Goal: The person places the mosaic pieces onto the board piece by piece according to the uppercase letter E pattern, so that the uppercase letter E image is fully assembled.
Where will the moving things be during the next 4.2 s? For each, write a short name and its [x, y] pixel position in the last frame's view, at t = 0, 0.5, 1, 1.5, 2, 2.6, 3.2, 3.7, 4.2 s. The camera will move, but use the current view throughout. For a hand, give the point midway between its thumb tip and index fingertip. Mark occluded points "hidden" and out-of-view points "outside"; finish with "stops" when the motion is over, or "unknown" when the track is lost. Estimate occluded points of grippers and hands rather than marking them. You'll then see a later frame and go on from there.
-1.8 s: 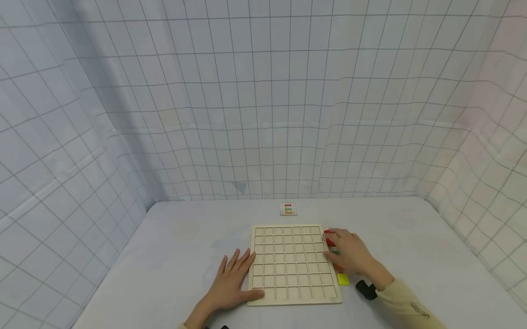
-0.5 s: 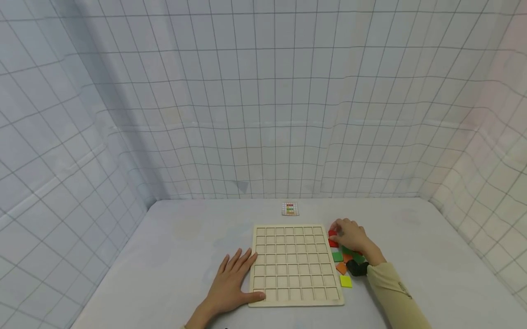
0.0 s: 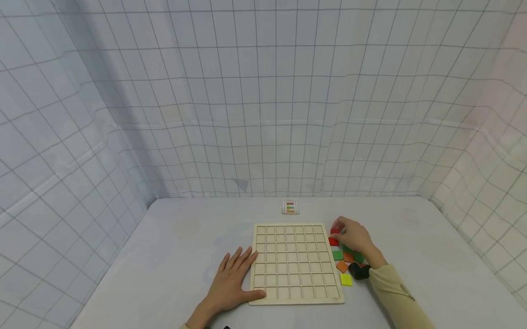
red square tile: [335, 230] [324, 231] [294, 235] [281, 238] stops
right hand: [324, 233] [313, 230] [285, 235] [274, 235] [275, 236] [275, 238] [284, 242] [310, 243] [323, 243]

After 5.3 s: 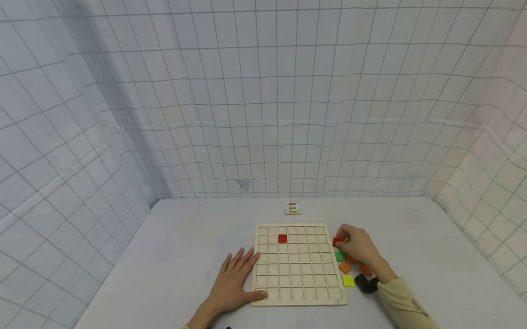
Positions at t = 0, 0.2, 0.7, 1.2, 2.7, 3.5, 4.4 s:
red square tile: [338, 241] [336, 242] [315, 237] [294, 238] stops
right hand: [328, 242] [326, 242] [305, 236] [287, 236] [291, 244] [345, 245] [351, 249]

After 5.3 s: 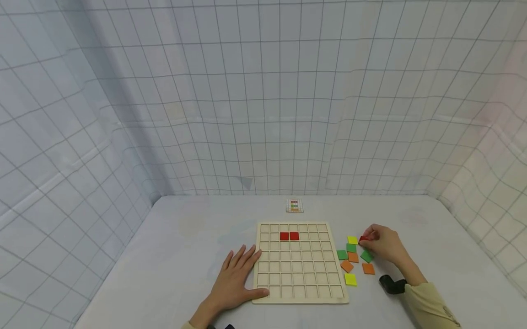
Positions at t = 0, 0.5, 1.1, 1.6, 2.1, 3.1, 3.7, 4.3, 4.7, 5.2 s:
red square tile: [366, 239] [339, 230] [307, 236] stops
yellow square tile: [352, 240] [352, 240] [352, 240] [352, 240] [352, 240] hidden [352, 240] [351, 237] [344, 235] [343, 235]
right hand: [354, 241] [327, 232] [299, 233] [298, 234] [299, 235] [318, 236] [338, 241] [341, 239] [334, 236] [334, 236]

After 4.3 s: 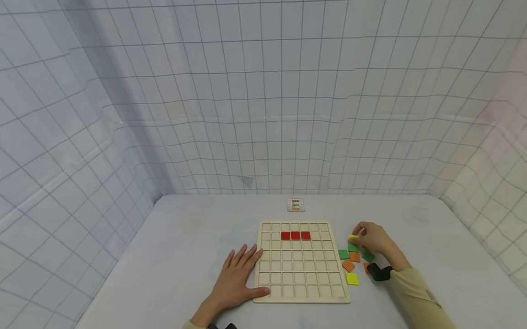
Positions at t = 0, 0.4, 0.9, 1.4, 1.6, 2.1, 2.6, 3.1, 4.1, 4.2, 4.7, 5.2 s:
yellow square tile: [352, 237] [345, 234] [344, 234] [344, 235] [342, 237] [329, 236] [298, 240] [286, 242] stops
right hand: [343, 239] [336, 235] [335, 236] [335, 236] [334, 236] [319, 236] [291, 242] [280, 241] [283, 250] [283, 253] [291, 264] [315, 256]

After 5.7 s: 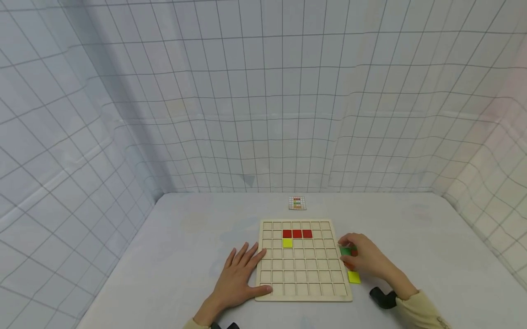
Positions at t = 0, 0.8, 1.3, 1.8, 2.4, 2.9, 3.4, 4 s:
green square tile: [346, 251] [346, 247] [347, 244] [347, 246] [313, 246] [289, 253] stops
right hand: [331, 251] [333, 248] [336, 247] [337, 246] [305, 248] [283, 251] stops

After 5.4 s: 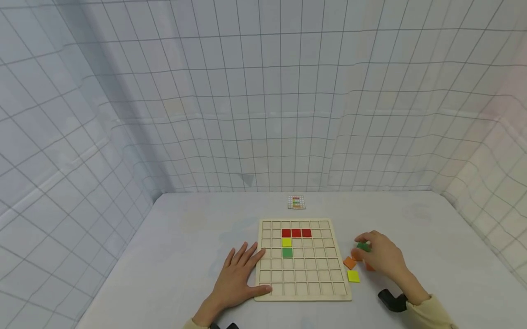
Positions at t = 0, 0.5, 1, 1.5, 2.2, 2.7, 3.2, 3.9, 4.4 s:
green square tile: [363, 247] [363, 246] [358, 242] [353, 242] [353, 241] [352, 240] [329, 245] [299, 253] [299, 252]
right hand: [345, 247] [354, 248] [348, 245] [341, 245] [341, 244] [340, 242] [317, 246] [293, 252] [294, 252]

